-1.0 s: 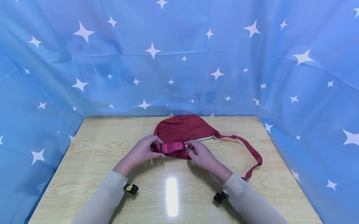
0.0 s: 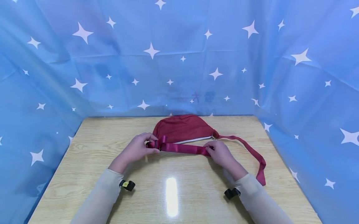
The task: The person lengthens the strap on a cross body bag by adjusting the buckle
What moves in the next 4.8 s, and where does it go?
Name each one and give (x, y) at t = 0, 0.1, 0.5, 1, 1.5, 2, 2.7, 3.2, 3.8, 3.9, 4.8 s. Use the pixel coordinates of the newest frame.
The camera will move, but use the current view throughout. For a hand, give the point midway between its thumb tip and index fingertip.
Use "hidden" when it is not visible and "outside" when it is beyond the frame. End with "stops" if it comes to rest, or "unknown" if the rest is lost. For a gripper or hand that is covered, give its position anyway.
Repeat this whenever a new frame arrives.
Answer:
left hand: (163, 147) (163, 147) (164, 147) (164, 146) (162, 146) (161, 146) (165, 147) (160, 149) (159, 147) (157, 147) (155, 152)
right hand: (209, 148) (208, 148) (183, 149) (172, 150) (184, 145) (194, 144) (164, 148) (166, 148) (169, 144) (172, 145) (173, 154)

